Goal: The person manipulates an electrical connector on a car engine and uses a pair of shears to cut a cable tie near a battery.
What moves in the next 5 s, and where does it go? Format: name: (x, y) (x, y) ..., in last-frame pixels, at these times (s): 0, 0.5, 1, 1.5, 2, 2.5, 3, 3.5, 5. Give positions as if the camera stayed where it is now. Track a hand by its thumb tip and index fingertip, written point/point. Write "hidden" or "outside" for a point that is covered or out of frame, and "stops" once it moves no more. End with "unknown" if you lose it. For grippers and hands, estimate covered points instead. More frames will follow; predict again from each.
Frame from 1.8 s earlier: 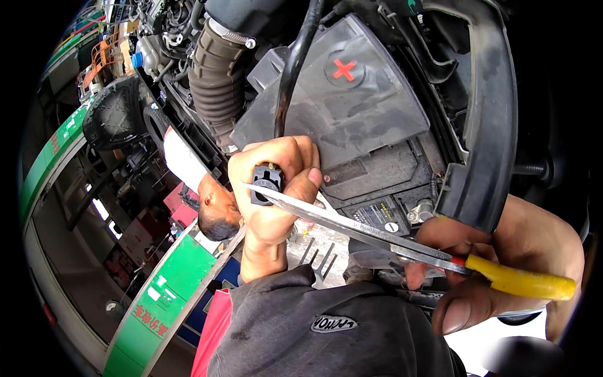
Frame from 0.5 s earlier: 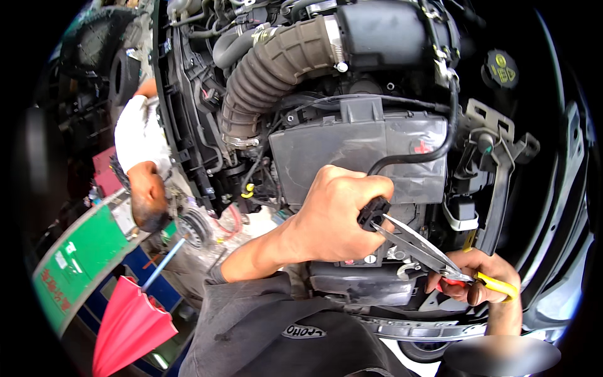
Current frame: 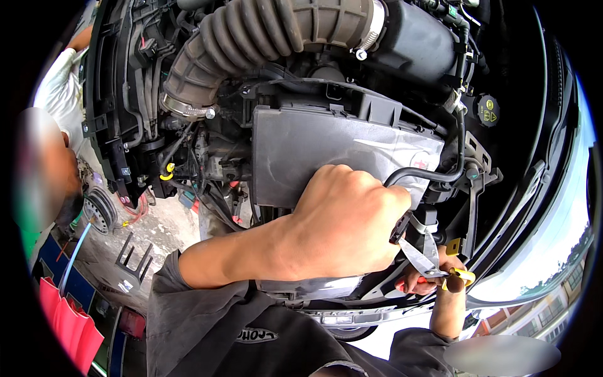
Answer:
shears with red and yellow handles: (429, 270) (440, 277) (430, 277) (429, 274) (425, 273) (425, 275) (420, 271) (410, 272) (389, 272)
black plastic connector on a black hose: (399, 229) (415, 231) (414, 232) (407, 232) (392, 229) (389, 228) (386, 211) (377, 194) (399, 193)
left hand: (385, 228)/(376, 218) (386, 232)/(383, 217) (383, 235)/(382, 218) (387, 245)/(389, 215) (387, 259)/(400, 220) (388, 261)/(407, 222) (387, 269)/(408, 209) (345, 248)/(385, 194) (373, 234)/(410, 197)
right hand: (467, 280)/(402, 281) (469, 287)/(413, 291) (470, 284)/(402, 290) (460, 265)/(399, 287) (467, 283)/(396, 287) (465, 289)/(396, 286) (467, 283)/(384, 283) (461, 287)/(379, 294) (403, 326)/(390, 275)

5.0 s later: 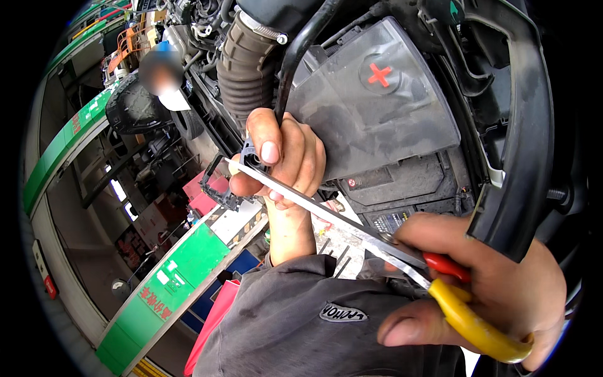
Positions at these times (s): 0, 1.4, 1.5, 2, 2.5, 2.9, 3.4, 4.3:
shears with red and yellow handles: (391, 254) (404, 340) (397, 333) (387, 308) (386, 306) (388, 302) (383, 289) (398, 271)
black plastic connector on a black hose: (253, 156) (372, 154) (373, 144) (369, 143) (377, 145) (380, 146) (374, 143) (362, 150)
left hand: (228, 194)/(271, 152) (388, 201)/(380, 141) (392, 179)/(373, 117) (393, 168)/(382, 126) (398, 170)/(391, 132) (400, 169)/(395, 136) (393, 167)/(389, 137) (384, 186)/(382, 148)
right hand: (388, 347)/(401, 260) outside/(365, 341) outside/(356, 331) (401, 369)/(360, 305) (413, 363)/(349, 309) (431, 356)/(348, 307) (395, 351)/(358, 283) (398, 335)/(383, 258)

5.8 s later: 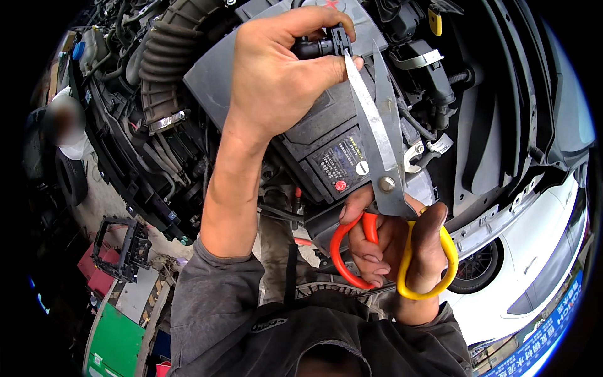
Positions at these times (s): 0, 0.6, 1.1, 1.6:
shears with red and yellow handles: (386, 183) (384, 167) (384, 173) (375, 195)
left hand: (350, 66)/(346, 38) (349, 64)/(347, 34) (346, 64)/(343, 37) (351, 51)/(348, 30)
right hand: (464, 194)/(343, 219) (415, 206)/(357, 186) (413, 225)/(358, 187) (447, 214)/(329, 228)

